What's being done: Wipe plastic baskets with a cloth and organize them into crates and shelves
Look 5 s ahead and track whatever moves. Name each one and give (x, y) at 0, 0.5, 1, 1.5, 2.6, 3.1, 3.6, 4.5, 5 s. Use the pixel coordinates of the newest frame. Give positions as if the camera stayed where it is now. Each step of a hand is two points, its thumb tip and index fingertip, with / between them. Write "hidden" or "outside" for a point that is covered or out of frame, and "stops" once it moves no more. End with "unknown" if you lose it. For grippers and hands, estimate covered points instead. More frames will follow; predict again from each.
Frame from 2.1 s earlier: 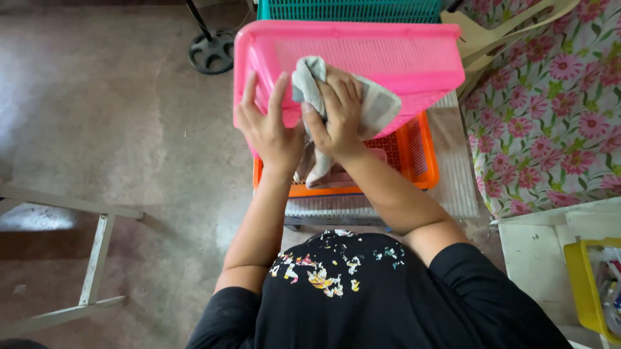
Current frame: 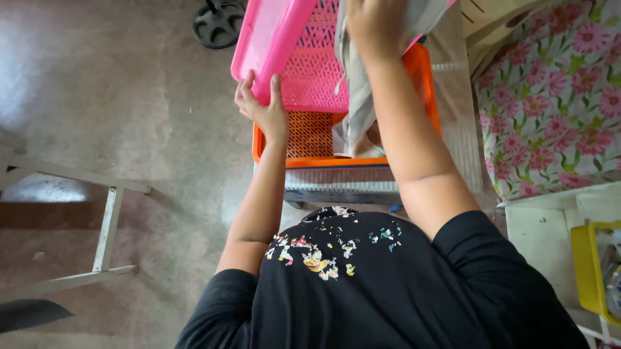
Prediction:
pink plastic basket: (320, 44) (339, 34) (326, 52) (326, 46) (325, 34) (327, 39) (324, 45) (320, 27) (319, 25)
grey and white striped cloth: hidden (362, 94) (372, 113) (366, 120) (346, 111) (370, 89) (363, 90) (350, 92) (349, 80)
left hand: (278, 78)/(252, 73) (285, 97)/(261, 85) (285, 121)/(273, 106) (315, 141)/(307, 112) (305, 103)/(290, 69) (332, 92)/(317, 60) (327, 93)/(313, 69) stops

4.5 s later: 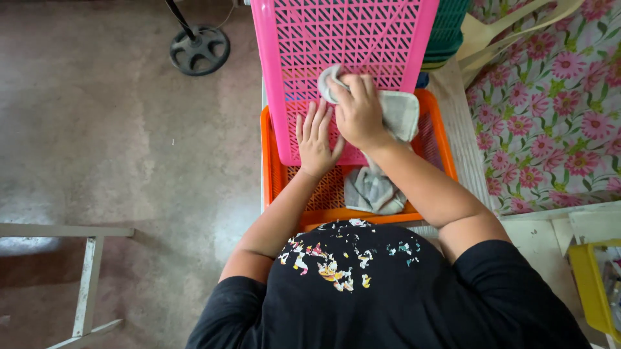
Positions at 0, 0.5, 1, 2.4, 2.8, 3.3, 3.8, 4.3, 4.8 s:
pink plastic basket: (340, 68) (339, 66) (344, 67) (341, 91) (337, 95) (344, 91) (339, 94) stops
grey and white striped cloth: (380, 136) (383, 127) hidden (395, 146) (374, 144) (363, 152) (368, 150) (366, 163) (375, 178)
left hand: (344, 132)/(332, 109) (345, 131)/(332, 110) (339, 130)/(318, 103) (351, 135)/(320, 103) (335, 130)/(300, 108) (312, 126)/(291, 115) (296, 128)/(293, 109) (308, 126)/(303, 105) (318, 138)/(325, 108)
right hand: (346, 86)/(337, 72) (344, 64)/(342, 63) unknown

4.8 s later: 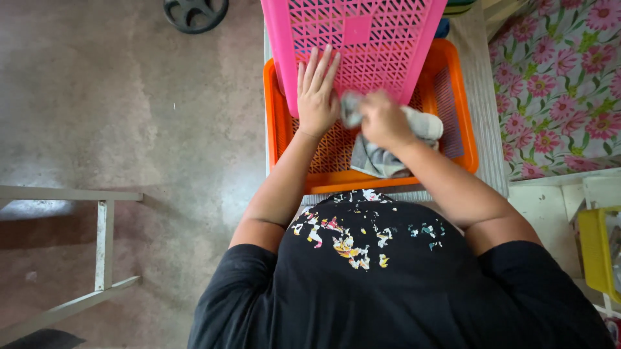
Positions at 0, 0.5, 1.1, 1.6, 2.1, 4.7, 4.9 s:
pink plastic basket: (355, 39) (353, 40) (349, 31) (348, 24) (346, 27) (352, 8) (352, 17)
grey and white striped cloth: (390, 136) (396, 137) (396, 129) (391, 121) (403, 94) (384, 34) (377, 42)
left hand: (329, 92)/(338, 55) (340, 97)/(346, 57) (351, 102)/(353, 53) (359, 85)/(366, 29) (359, 84)/(364, 28) (314, 67)/(262, 45) (313, 67)/(264, 48)
right hand: (369, 114)/(356, 111) (373, 117)/(364, 101) (399, 101)/(399, 89) (389, 79)/(385, 68) outside outside outside

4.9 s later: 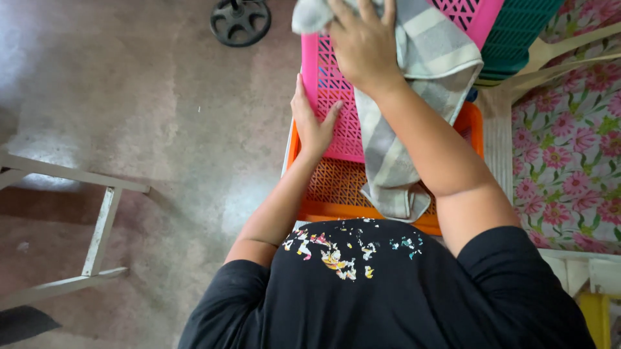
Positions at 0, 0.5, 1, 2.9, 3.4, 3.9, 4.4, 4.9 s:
pink plastic basket: (386, 63) (393, 75) (388, 77) (383, 84) (391, 77) (377, 78) (379, 83) (382, 77)
grey and white striped cloth: (408, 92) (398, 134) hidden (393, 141) (390, 154) (413, 140) (400, 137) (431, 126)
left hand: (340, 101)/(297, 75) (337, 117)/(310, 78) (347, 120)/(328, 82) (329, 101)/(309, 74) (327, 98)/(314, 63) (355, 112)/(361, 56) (372, 100)/(376, 94) (385, 89)/(383, 53)
right hand: (332, 33)/(329, 27) (370, 104)/(359, 84) unknown

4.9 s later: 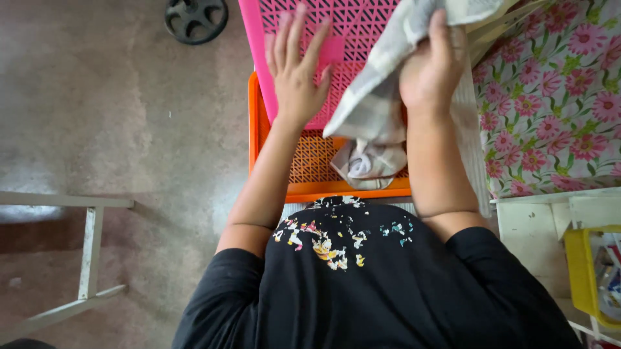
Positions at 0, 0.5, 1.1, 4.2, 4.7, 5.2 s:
grey and white striped cloth: (383, 92) (372, 74) (367, 111) (342, 94) (345, 109) (337, 107)
left hand: (337, 62)/(325, 24) (333, 71)/(313, 16) (332, 89)/(341, 15) (324, 87)/(292, 32) (319, 104)/(301, 35) (316, 98)/(303, 38)
right hand: (436, 18)/outside outside (346, 87)/(348, 76) outside (338, 49)/(335, 43) (343, 32)/(333, 31)

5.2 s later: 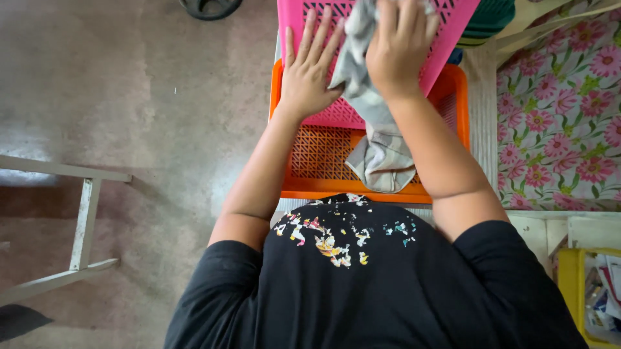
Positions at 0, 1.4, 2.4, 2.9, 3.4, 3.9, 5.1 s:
pink plastic basket: (369, 48) (372, 33) (370, 34) (369, 48) stops
grey and white striped cloth: (372, 99) hidden (353, 86) (355, 111) (358, 109) (356, 109) (353, 119)
left hand: (346, 87)/(342, 23) (336, 86)/(312, 21) (337, 73)/(304, 24) (326, 78)/(303, 28) (311, 63)/(305, 29) (318, 69)/(308, 30) (312, 67)/(317, 34)

